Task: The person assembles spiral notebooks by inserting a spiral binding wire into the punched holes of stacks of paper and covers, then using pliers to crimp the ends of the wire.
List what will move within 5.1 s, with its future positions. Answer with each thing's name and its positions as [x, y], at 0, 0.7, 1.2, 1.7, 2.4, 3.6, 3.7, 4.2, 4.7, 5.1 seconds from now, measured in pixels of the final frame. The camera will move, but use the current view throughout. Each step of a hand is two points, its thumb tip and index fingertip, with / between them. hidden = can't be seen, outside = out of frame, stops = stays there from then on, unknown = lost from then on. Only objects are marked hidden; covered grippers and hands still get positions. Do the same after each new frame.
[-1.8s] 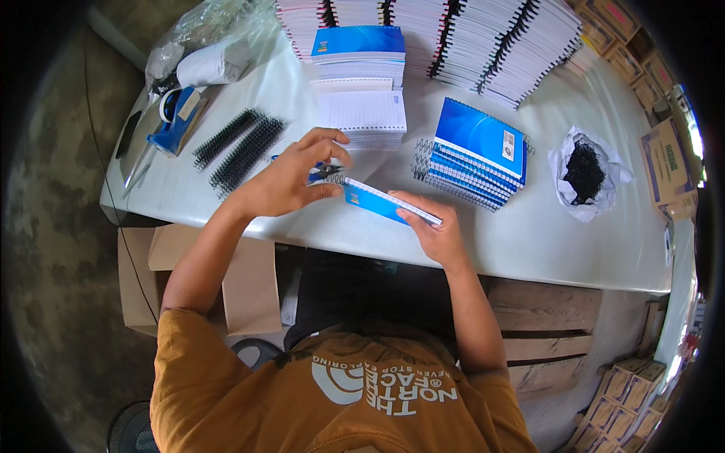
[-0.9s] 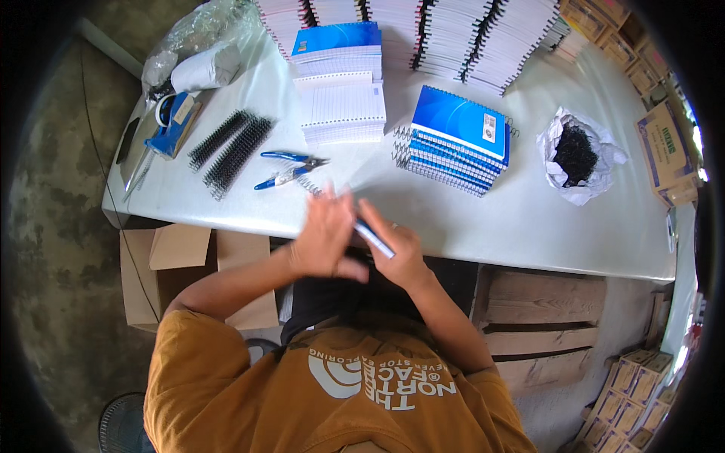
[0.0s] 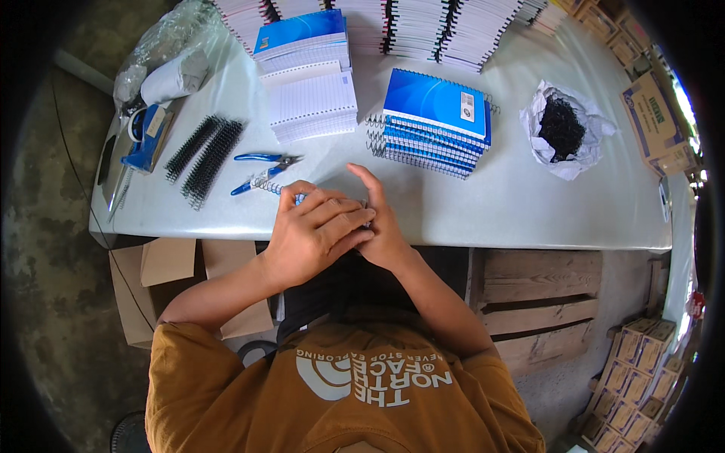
blue-covered notebook: [334, 212] [441, 102] [436, 108] [441, 110] stops
blue-covered notebook: [299, 32] [299, 32] [299, 32] [299, 32] [299, 32] [302, 25] [305, 25] [303, 22] [337, 88] [328, 182]
black spiral binding coil: [306, 199] [431, 127] [426, 136] stops
left hand: [359, 234]/[367, 215] [405, 126]/[395, 97] [388, 96]/[382, 118] [361, 96]/[346, 72] [307, 121]/[312, 100] [290, 59]/[296, 25] [291, 59]/[297, 24] [295, 45]/[296, 25] [300, 123]/[314, 98] [303, 189]/[282, 138]
right hand: [335, 227]/[355, 165] [481, 144]/[481, 113] [469, 122]/[487, 114] [489, 152]/[521, 141] [345, 199]/[344, 181] [348, 204]/[344, 190] [348, 203]/[343, 189] [348, 203]/[344, 188] [425, 157]/[370, 149] [347, 193]/[343, 179]

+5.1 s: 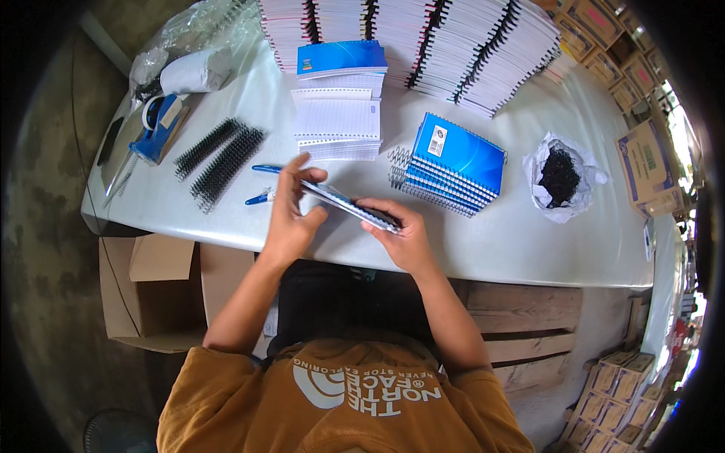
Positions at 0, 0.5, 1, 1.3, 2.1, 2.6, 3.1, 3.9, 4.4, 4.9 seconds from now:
blue-covered notebook: [349, 206] [373, 208] [369, 208] [370, 205] [365, 213] [364, 214] [362, 217] [357, 220] stops
black spiral binding coil: hidden hidden [215, 137] [288, 198] [285, 204] [284, 208] [280, 193] [263, 226] [267, 212] [274, 209]
left hand: [322, 209]/[308, 156] [324, 212]/[329, 182] [222, 132]/[219, 132] [313, 193]/[306, 203] [304, 192]/[300, 204] [303, 196]/[298, 210] [313, 204]/[316, 184] [303, 208]/[321, 201] [302, 205]/[308, 207] [311, 214]/[313, 201]
right hand: [367, 219]/[364, 206] [374, 218]/[388, 205] [378, 215]/[378, 201] [379, 215]/[380, 194] [378, 223]/[372, 210] [374, 225]/[369, 208] [373, 230]/[365, 214] [369, 231]/[356, 211] [369, 232]/[357, 214] [372, 228]/[362, 210]

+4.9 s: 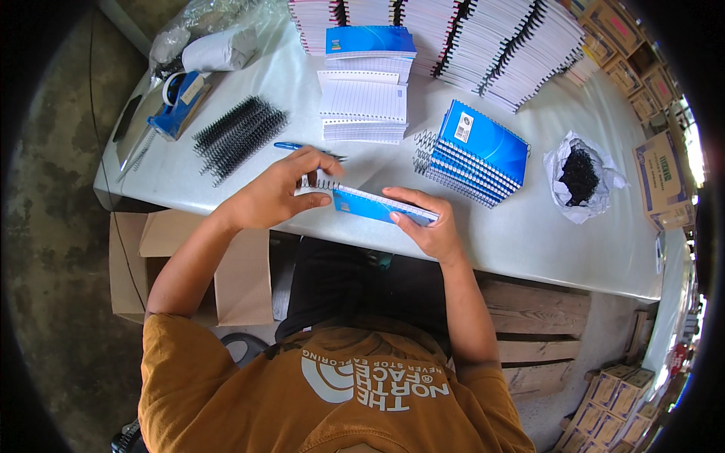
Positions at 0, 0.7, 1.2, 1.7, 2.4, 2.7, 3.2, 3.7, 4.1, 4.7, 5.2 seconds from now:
blue-covered notebook: [382, 205] [377, 225] [365, 226] [371, 224] [369, 220] [370, 220] [366, 231] [358, 213] [357, 210] [369, 207] [477, 178]
black spiral binding coil: [297, 183] [312, 168] [305, 170] [315, 187] [307, 176] [306, 177] [302, 190] [339, 195] [345, 194] [352, 197] [478, 157]
left hand: [335, 191]/[338, 179] [357, 265]/[363, 214] [359, 284]/[332, 214] [358, 201]/[333, 176] [364, 193]/[344, 176] [352, 181]/[339, 174] [352, 267]/[329, 197] [355, 300]/[367, 239] [383, 266]/[381, 212] [388, 223]/[398, 212] [469, 162]/[458, 99]
right hand: [395, 211]/[387, 192] [385, 232]/[378, 208] [370, 232]/[367, 214] [374, 231]/[367, 210] [371, 229]/[369, 207] [371, 228]/[366, 204] [371, 237]/[363, 211] [370, 229]/[364, 201] [369, 230]/[365, 201] [371, 225]/[364, 206] [497, 191]/[528, 169]

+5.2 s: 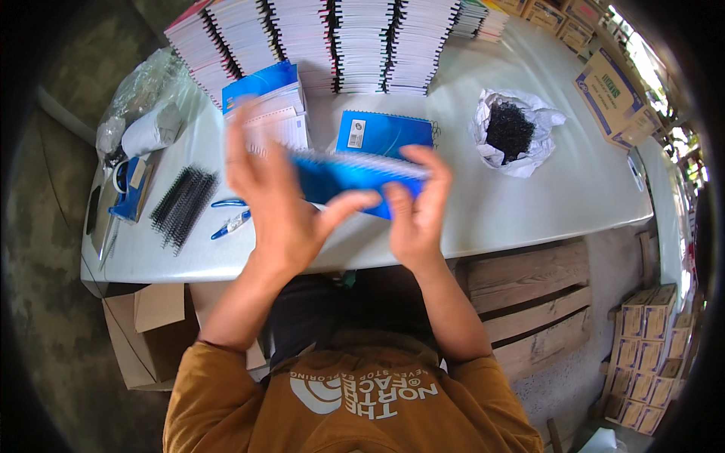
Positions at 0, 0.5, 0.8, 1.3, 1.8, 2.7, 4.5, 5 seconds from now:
blue-covered notebook: [357, 181] [393, 132] [385, 132] stops
blue-covered notebook: [259, 85] [259, 85] [259, 85] [264, 79] [265, 80] [310, 227] [307, 224] [296, 262]
black spiral binding coil: [353, 161] [400, 111] [392, 111] stops
black spiral binding coil: hidden hidden hidden hidden hidden hidden [236, 209] [227, 240]
left hand: [345, 170]/[301, 121] [364, 132]/[343, 116] [313, 115]/[303, 115] [259, 97]/[262, 81] [260, 97]/[266, 78] [287, 243]/[286, 211] [261, 220]/[262, 209] [308, 291]/[271, 233]
right hand: [390, 184]/[412, 150] [441, 147]/[443, 133] [428, 147]/[435, 140] [406, 195]/[436, 172] [346, 224]/[346, 203] [317, 231]/[310, 214] [326, 229]/[314, 212] [311, 264]/[293, 250]

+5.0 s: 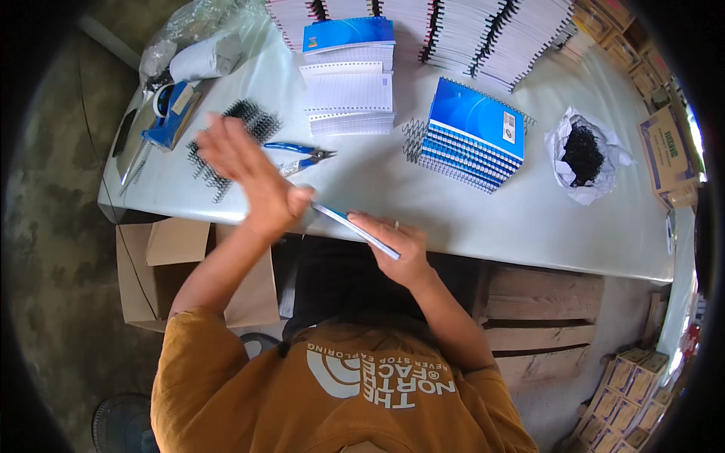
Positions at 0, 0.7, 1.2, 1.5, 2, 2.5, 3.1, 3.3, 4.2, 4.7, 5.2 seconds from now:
blue-covered notebook: [356, 229] [363, 230] [354, 229] [347, 214] [360, 213] [488, 108] [482, 118] stops
blue-covered notebook: [348, 34] [348, 34] [348, 34] [348, 34] [348, 34] [348, 34] [346, 33] [407, 124] [380, 196] [382, 193] [390, 190]
black spiral binding coil: [278, 187] [321, 201] [318, 207] [325, 199] [337, 201] [482, 126] [471, 139] stops
black spiral binding coil: hidden hidden hidden hidden hidden hidden hidden hidden hidden [233, 130] [302, 167]
left hand: [352, 259]/[328, 190] [358, 304]/[365, 244] [376, 265]/[368, 203] [371, 237]/[380, 213] [381, 227]/[379, 221] [446, 125]/[458, 98] [324, 44]/[327, 34] [351, 135]/[375, 119] [261, 130]/[252, 130] [247, 111]/[235, 112] [332, 175]/[329, 163]
right hand: [366, 233]/[354, 214] [367, 236]/[366, 197] [349, 235]/[363, 178] [352, 225]/[391, 155] [365, 225]/[385, 158] [523, 157]/[520, 141] [468, 195]/[482, 152] [489, 169]/[431, 150] [395, 208]/[390, 189] [395, 203]/[393, 185] [398, 199]/[394, 179]

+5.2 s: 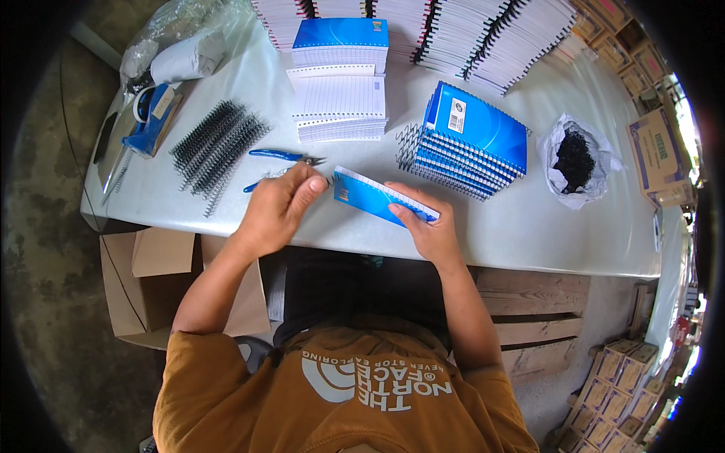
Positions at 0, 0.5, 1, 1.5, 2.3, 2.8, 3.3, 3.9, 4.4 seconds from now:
blue-covered notebook: [383, 198] [381, 202] [370, 223] [344, 244] [345, 219] [355, 218] [352, 224] [494, 135] [477, 129]
black spiral binding coil: [292, 177] [298, 168] [303, 177] [276, 213] [324, 204] [333, 209] [321, 216] [467, 152] [455, 156]
left hand: [324, 186]/[320, 171] [320, 179]/[316, 170] [350, 250]/[330, 189] [339, 264]/[283, 188] [367, 289]/[366, 241] [373, 237]/[382, 220] [370, 244]/[380, 215] [463, 144]/[476, 130] [440, 119]/[422, 129]
right hand: [392, 208]/[387, 188] [391, 214]/[386, 194] [377, 233]/[371, 211] [361, 246]/[344, 230] [354, 228]/[349, 201] [352, 230]/[349, 213] [353, 238]/[348, 214] [546, 166]/[541, 155] [518, 151]/[525, 141]

